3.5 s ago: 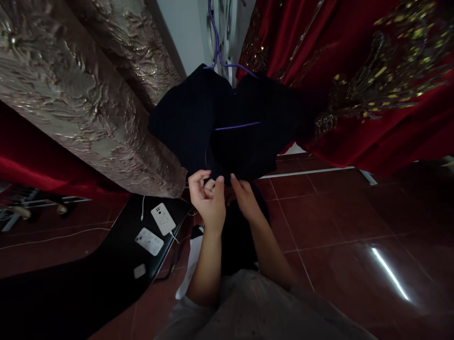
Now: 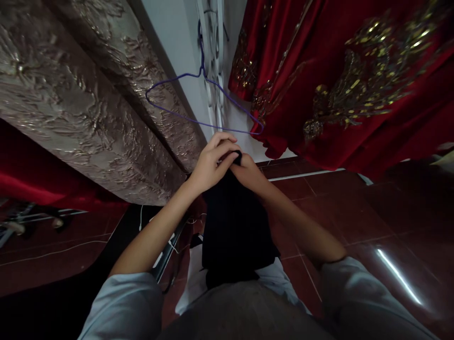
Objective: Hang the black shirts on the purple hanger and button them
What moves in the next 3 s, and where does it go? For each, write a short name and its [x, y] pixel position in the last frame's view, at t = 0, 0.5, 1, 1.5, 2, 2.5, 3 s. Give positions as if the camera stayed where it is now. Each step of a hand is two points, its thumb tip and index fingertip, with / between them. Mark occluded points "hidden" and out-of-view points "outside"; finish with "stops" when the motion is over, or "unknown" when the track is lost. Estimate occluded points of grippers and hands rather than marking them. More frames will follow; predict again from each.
black shirt: [234, 208] [232, 202] [227, 196] [226, 187] [226, 178] [236, 158] [235, 159]
purple wire hanger: [204, 94] [204, 94] [204, 94] [216, 101] [217, 101] [212, 89] [214, 89]
left hand: [237, 154]/[241, 154] [223, 164]/[224, 160] [177, 174]/[174, 174] [156, 150]/[153, 157] [169, 114]/[178, 103] [174, 103]/[170, 96] [171, 107]/[174, 109]
right hand: [223, 159]/[218, 159] [228, 127]/[225, 132] [231, 125]/[232, 133] [254, 126]/[265, 135] [251, 130]/[254, 133] [290, 101]/[289, 109] unknown

